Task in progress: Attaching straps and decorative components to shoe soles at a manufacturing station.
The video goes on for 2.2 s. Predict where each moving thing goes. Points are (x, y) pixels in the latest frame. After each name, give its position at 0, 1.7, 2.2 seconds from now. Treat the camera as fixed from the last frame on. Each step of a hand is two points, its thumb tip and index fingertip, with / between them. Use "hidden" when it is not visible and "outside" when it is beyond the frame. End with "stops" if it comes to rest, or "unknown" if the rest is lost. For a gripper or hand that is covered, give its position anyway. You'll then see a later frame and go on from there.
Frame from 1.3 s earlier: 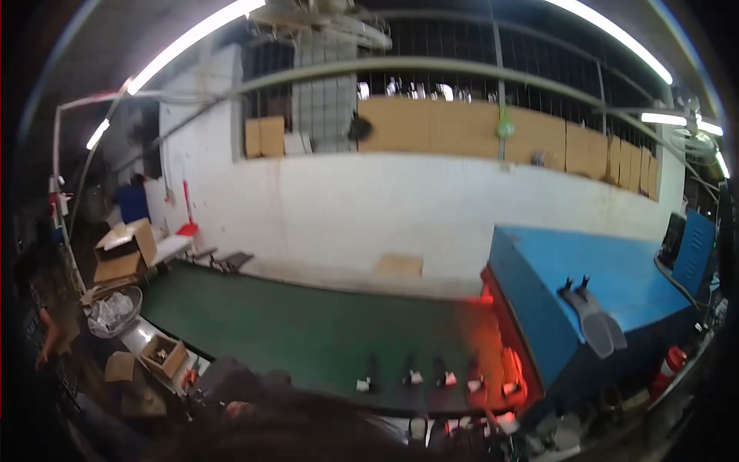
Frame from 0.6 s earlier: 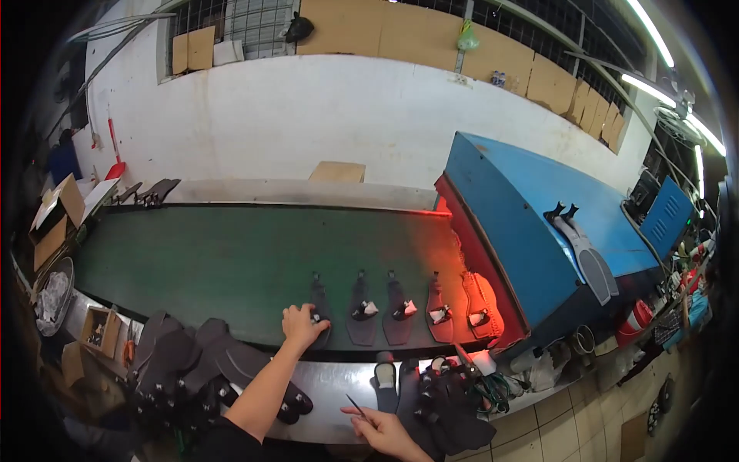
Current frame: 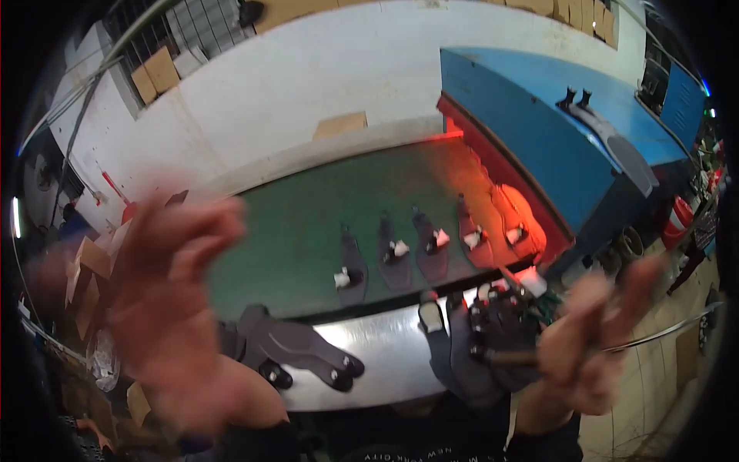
right hand: (598, 360)/(583, 284) (708, 263)/(704, 261) (701, 289)/(698, 288)

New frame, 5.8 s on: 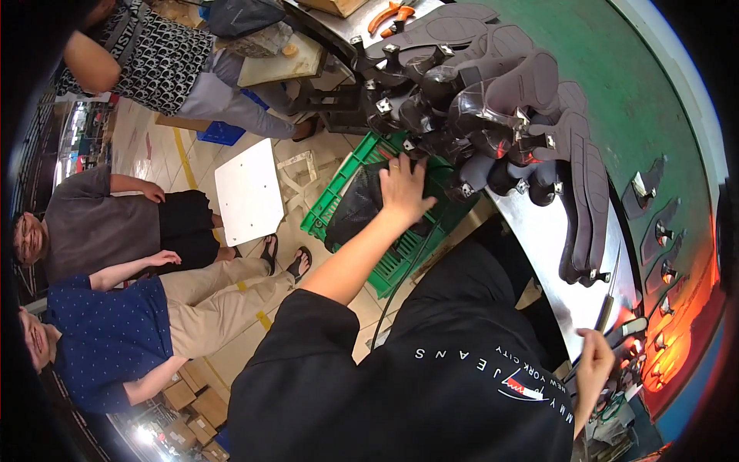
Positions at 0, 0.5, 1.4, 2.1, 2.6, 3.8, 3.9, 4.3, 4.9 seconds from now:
black mesh waist bag: (361, 206) (354, 203) (327, 231) (365, 240) (340, 258) (354, 256) (346, 263) (339, 265) (345, 290)
left hand: (428, 197)/(420, 159) (381, 185)/(383, 163) (284, 186)/(295, 178) (317, 202)/(324, 197) (280, 193)/(278, 167) (239, 197)/(260, 182) (225, 211)/(248, 195) (198, 228)/(215, 218) (320, 274)/(328, 246)
right hand: (590, 335)/(583, 333) (542, 335)/(539, 333) (402, 284)/(394, 233) (386, 177)/(374, 171) (350, 171)/(340, 158) (428, 263)/(426, 249) (424, 271)/(423, 259) (422, 249)/(431, 255) (423, 300)/(418, 296)

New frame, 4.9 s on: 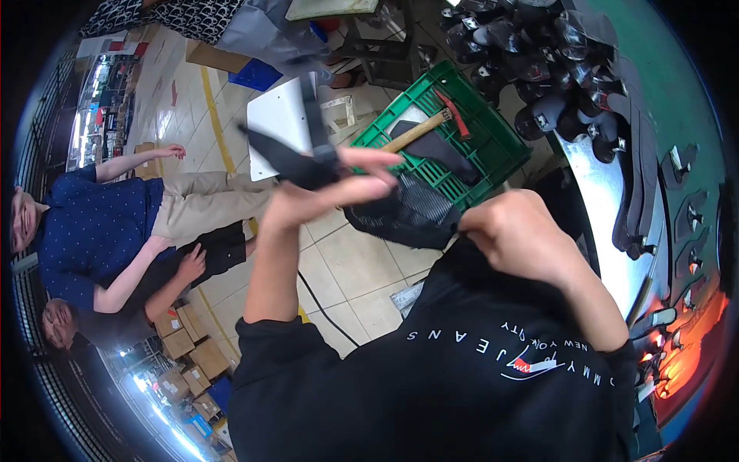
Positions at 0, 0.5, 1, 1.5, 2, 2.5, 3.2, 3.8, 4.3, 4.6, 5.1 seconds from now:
black mesh waist bag: (401, 213) (460, 252) (426, 246) (357, 299) (360, 312) (365, 332) (491, 241) (497, 228) (558, 265) (566, 279) (572, 278)
left hand: (376, 189)/(386, 163) (459, 250)/(466, 245) (406, 252)/(397, 250) (347, 325)/(351, 315) (222, 300)/(226, 296) (366, 279)/(366, 300) (510, 250)/(507, 265) (514, 232)/(524, 244) (539, 247)/(524, 258) (557, 280)/(538, 281) (574, 280)/(560, 286)
right hand: (481, 237)/(476, 233) (491, 249)/(498, 249) (581, 337)/(578, 336) (558, 358)/(554, 357) (548, 347)/(544, 343) (550, 363)/(546, 358) (570, 370)/(565, 361) (584, 398)/(586, 383) (599, 381)/(595, 366) (588, 352)/(582, 349) (604, 351)/(596, 341)

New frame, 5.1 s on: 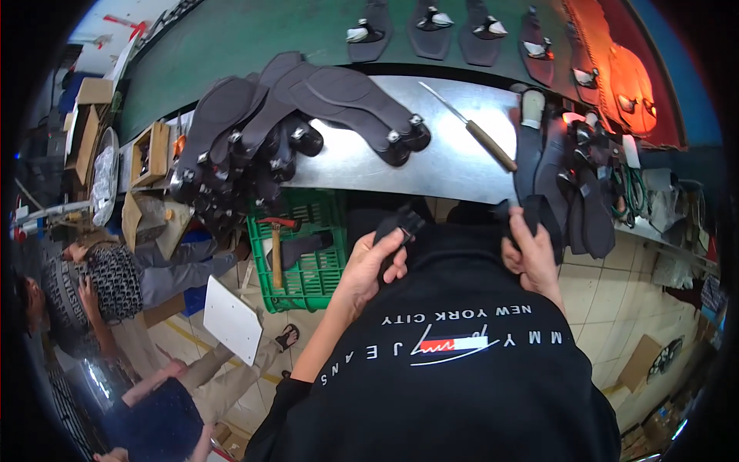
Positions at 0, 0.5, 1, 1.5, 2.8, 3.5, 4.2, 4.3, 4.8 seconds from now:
black mesh waist bag: (400, 229) (470, 235) (473, 244) (474, 249) (472, 243) (479, 236) hidden hidden hidden
left hand: (398, 229)/(404, 242) (465, 245)/(466, 224) (465, 240)/(466, 238) (458, 236)/(460, 232) (467, 227)/(462, 242) (479, 222)/(479, 231) (468, 211)/(480, 198) (458, 206)/(469, 192) (410, 190)/(415, 174)
right hand: (517, 216)/(506, 218) (490, 258)/(477, 214) (488, 260)/(463, 248) (607, 316)/(583, 325) (490, 270)/(494, 258) (500, 245)/(496, 243) (500, 180)/(494, 173) (491, 170)/(484, 164) (432, 135)/(429, 132)

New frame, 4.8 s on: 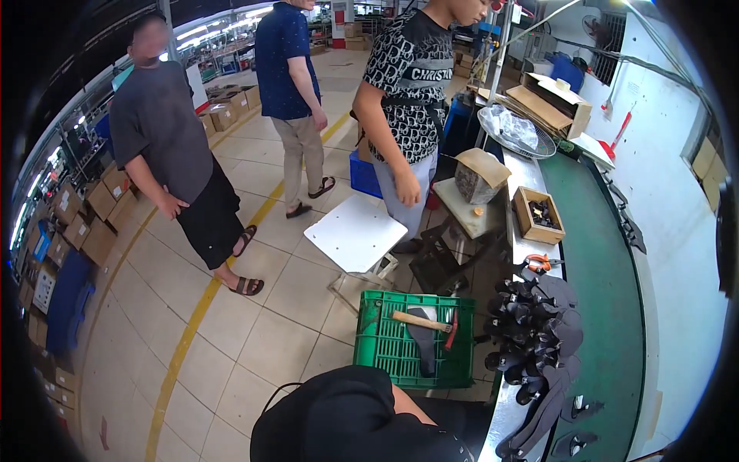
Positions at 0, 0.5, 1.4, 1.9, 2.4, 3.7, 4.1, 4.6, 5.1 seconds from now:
left hand: (475, 453)/(482, 454) outside outside outside outside outside outside outside outside
right hand: (502, 461)/(499, 455) outside outside outside outside outside outside outside outside

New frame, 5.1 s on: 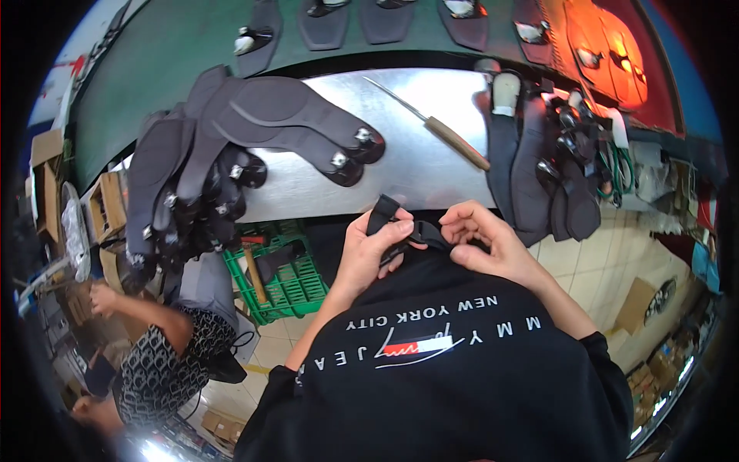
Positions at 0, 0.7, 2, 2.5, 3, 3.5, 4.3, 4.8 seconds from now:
black mesh waist bag: (424, 232) (394, 228) (381, 212) (424, 255) (402, 235) (391, 249) (378, 255) (382, 255)
left hand: (408, 224)/(409, 220) (343, 195)/(367, 168) (338, 222)/(344, 220) (406, 235)/(405, 245) (379, 217)/(389, 218) (385, 227)/(391, 234) (352, 249)/(357, 219) (366, 239)/(360, 205)
right hand: (450, 254)/(447, 220) (414, 253)/(401, 222) (419, 253)/(426, 194) (463, 304)/(471, 281) (428, 265)/(441, 254) (410, 263)/(400, 228) (403, 262)/(392, 243) (406, 267)/(395, 249)

